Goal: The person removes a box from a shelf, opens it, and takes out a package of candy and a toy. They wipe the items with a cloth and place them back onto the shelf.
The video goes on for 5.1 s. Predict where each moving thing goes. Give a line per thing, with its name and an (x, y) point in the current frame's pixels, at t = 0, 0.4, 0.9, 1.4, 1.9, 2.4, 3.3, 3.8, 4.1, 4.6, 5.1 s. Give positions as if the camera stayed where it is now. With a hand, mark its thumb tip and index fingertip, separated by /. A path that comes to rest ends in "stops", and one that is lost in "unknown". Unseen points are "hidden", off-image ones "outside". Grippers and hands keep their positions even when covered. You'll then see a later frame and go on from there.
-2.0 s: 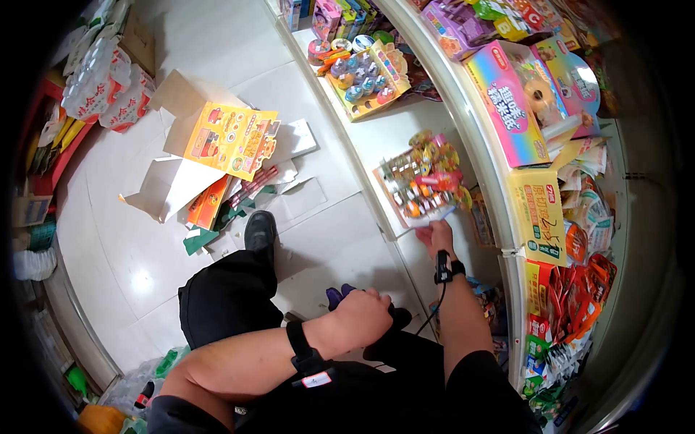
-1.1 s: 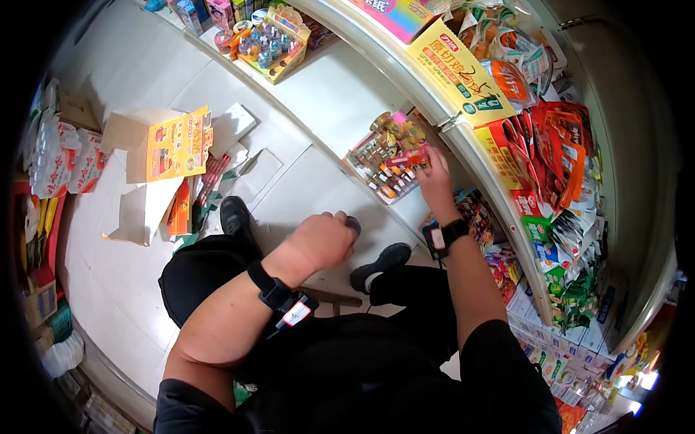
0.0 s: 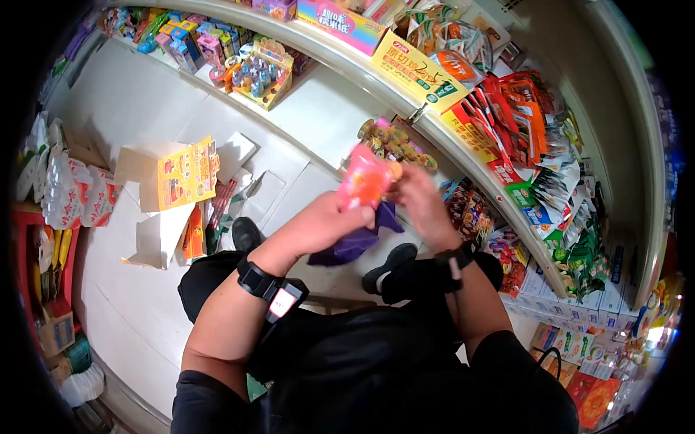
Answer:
purple cloth: (353, 241) (366, 222) (425, 207) (327, 187) (379, 191) (362, 234) (383, 205) (344, 207) (349, 226) (356, 238) (357, 234)
pink bear-shaped candy package: (366, 180) (317, 145) (343, 173) (345, 187) (349, 203) (332, 187) (323, 203) (310, 166) (324, 174) (350, 202) (356, 206)
left hand: (370, 209)/(370, 219) (330, 160)/(348, 176) (352, 199)/(362, 190) (348, 223)/(355, 202) (358, 233)/(369, 219) (343, 213)/(355, 192) (353, 223)/(359, 195) (329, 185)/(343, 183) (340, 195)/(348, 196) (359, 220)/(358, 202) (353, 218)/(352, 207)
right hand: (402, 177)/(392, 166) (399, 231)/(374, 200) (441, 197)/(445, 155) (342, 211)/(346, 189) (381, 178)/(372, 165) (367, 243)/(362, 221) (368, 224)/(370, 188) (334, 236)/(340, 198) (362, 254)/(358, 225) (366, 230)/(372, 215) (378, 221)/(377, 217)

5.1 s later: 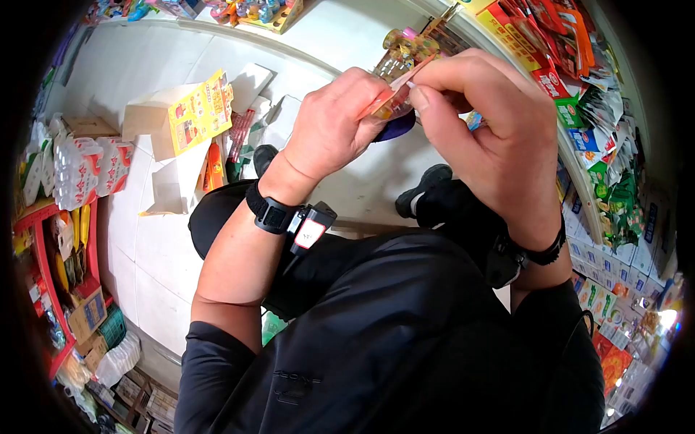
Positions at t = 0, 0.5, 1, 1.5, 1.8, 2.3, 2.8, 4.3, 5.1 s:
purple cloth: (396, 126) (359, 106) (319, 90) (376, 73) (383, 80) (369, 76) (345, 100) (374, 138) (412, 135)
pink bear-shaped candy package: (393, 95) (302, 54) (241, 41) (328, 50) (326, 61) (322, 54) hidden (352, 91) (381, 111)
left hand: (390, 107)/(388, 92) (342, 80)/(352, 71) (283, 58)/(311, 56) (346, 90)/(342, 82) (338, 103)/(347, 74) (342, 84)/(349, 55) (346, 102)/(340, 91) (360, 117)/(374, 105) (380, 117)/(387, 119)
right hand: (429, 89)/(428, 79) (439, 67)/(433, 66) (340, 112)/(340, 67) (410, 23)/outside (397, 32)/(370, 9) (348, 43)/(358, 0) (336, 71)/(327, 49) (415, 109)/(413, 87) (427, 128)/(408, 113)

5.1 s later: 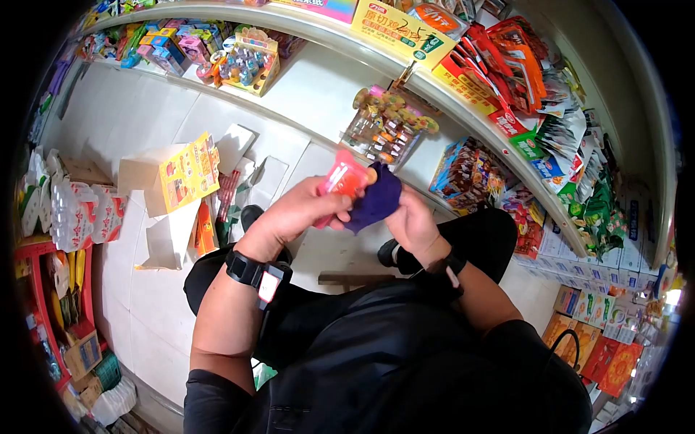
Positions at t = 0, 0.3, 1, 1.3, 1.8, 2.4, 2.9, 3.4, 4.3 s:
purple cloth: (376, 199) (368, 227) (348, 234) (357, 234) (340, 227) (347, 218) (331, 166) (364, 184) (400, 177)
pink bear-shaped candy package: (345, 181) (353, 183) (362, 205) (365, 202) (358, 197) (359, 188) (351, 154) (346, 187) (307, 142)
yellow paddle-shaped candy toy: (428, 125) (428, 125) (428, 125) (428, 125) (428, 125) (433, 121) (368, 165) (323, 148) (311, 178)
left hand: (345, 188)/(352, 187) (357, 204)/(367, 185) (362, 213)/(369, 204) (361, 208)/(368, 205) (360, 196)/(364, 201) (357, 187)/(359, 197) (352, 168)/(358, 180) (327, 152)/(351, 150) (338, 189)/(329, 145)
right hand: (389, 190)/(371, 179) (393, 179)/(365, 180) (379, 198)/(356, 190) (360, 211)/(354, 196) (412, 165)/(412, 158) (433, 127)/(439, 120) (387, 167)/(379, 158) (382, 171)/(378, 143) (412, 186)/(397, 133)

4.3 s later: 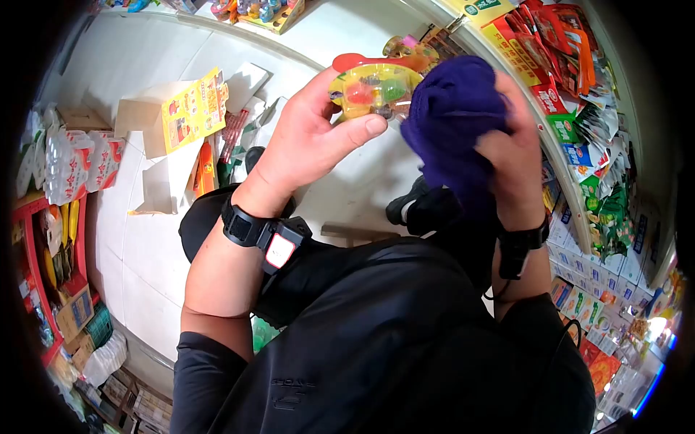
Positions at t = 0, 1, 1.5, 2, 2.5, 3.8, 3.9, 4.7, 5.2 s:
purple cloth: (456, 122) (413, 112) (407, 120) (413, 111) (404, 116) (444, 152) (443, 154) (446, 182) (482, 274)
pink bear-shaped candy package: (353, 62) (360, 50) (366, 53) (366, 55) (373, 67) hidden hidden (372, 68) (372, 68)
yellow paddle-shaped candy toy: (375, 90) (362, 81) (366, 80) (367, 80) (371, 88) hidden hidden (363, 81) (363, 81)
yellow paddle-shaped candy toy: (397, 43) (397, 43) (397, 43) (397, 43) (397, 43) (397, 43) (397, 39) (502, 185) (525, 371)
left hand: (385, 121)/(377, 71) (373, 104)/(355, 67) (370, 106)/(356, 63) (368, 101)/(358, 64) (364, 108)/(355, 81) (383, 37)/(373, 37) (392, 40)/(385, 41) (424, 123)/(425, 135) (446, 258)/(450, 213)
right hand: (471, 134)/(458, 73) (422, 106)/(409, 65) (409, 112)/(400, 72) (409, 110)/(405, 61) (412, 118)/(405, 86) (450, 156)/(442, 140) (449, 157)/(443, 141) (441, 183)/(441, 126) (480, 288)/(495, 218)

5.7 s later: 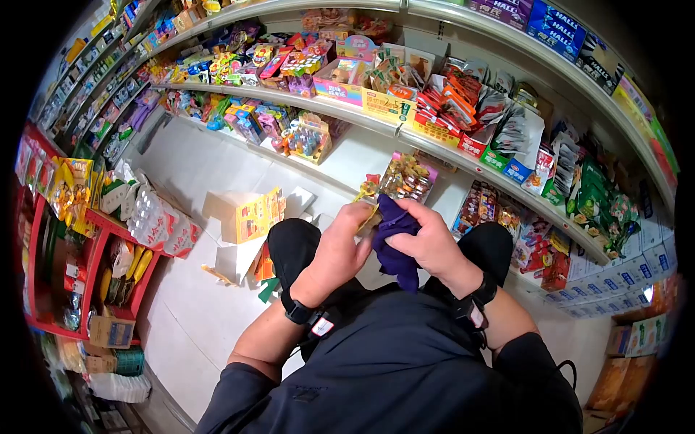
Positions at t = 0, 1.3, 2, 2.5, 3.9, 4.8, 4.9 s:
purple cloth: (396, 239) (409, 229) (423, 242) (428, 234) (420, 239) (422, 232) (422, 231)
yellow paddle-shaped candy toy: (368, 217) (370, 220) (373, 198) (390, 205) (376, 221) (361, 179) (357, 178)
left hand: (368, 230)/(369, 210) (375, 234)/(371, 210) (369, 203)/(372, 182) (384, 208)/(389, 185) (380, 230)/(377, 224) (361, 172)/(351, 163) (382, 160)/(375, 157)
right hand: (389, 238)/(383, 208) (409, 235)/(406, 202) (450, 233)/(437, 194) (433, 240)/(413, 204) (425, 237)/(416, 223) (425, 231)/(420, 224) (425, 230)/(420, 222)

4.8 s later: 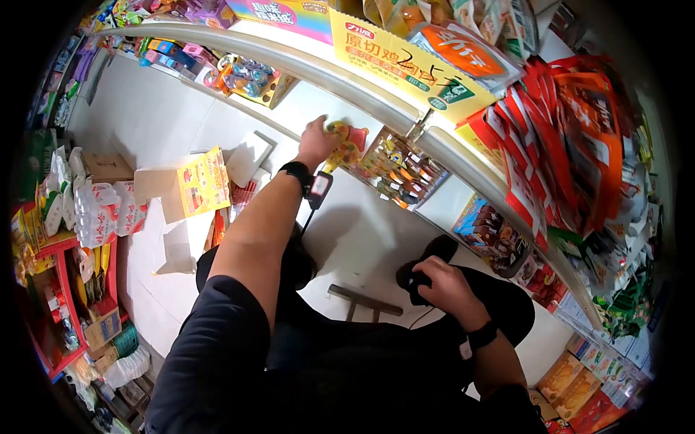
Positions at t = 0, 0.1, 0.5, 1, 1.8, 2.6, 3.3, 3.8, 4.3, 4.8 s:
purple cloth: (418, 284) (418, 282) (412, 277) (400, 302) (420, 278) (367, 405) outside outside outside outside
yellow paddle-shaped candy toy: hidden hidden (373, 160) (379, 152) (390, 139) (333, 384) (346, 423) outside outside outside
left hand: (337, 131)/(321, 112) (372, 131)/(362, 113) (375, 136)/(372, 141) (337, 216)/(335, 212) (391, 128)/(388, 122) (341, 399)/(344, 363) (369, 411)/(369, 408) outside outside outside
right hand: (423, 283)/(417, 268) (423, 281)/(419, 265) (416, 270)/(411, 252) (399, 291)/(393, 276) (422, 284)/(417, 267) (373, 400)/(368, 379) outside outside outside outside

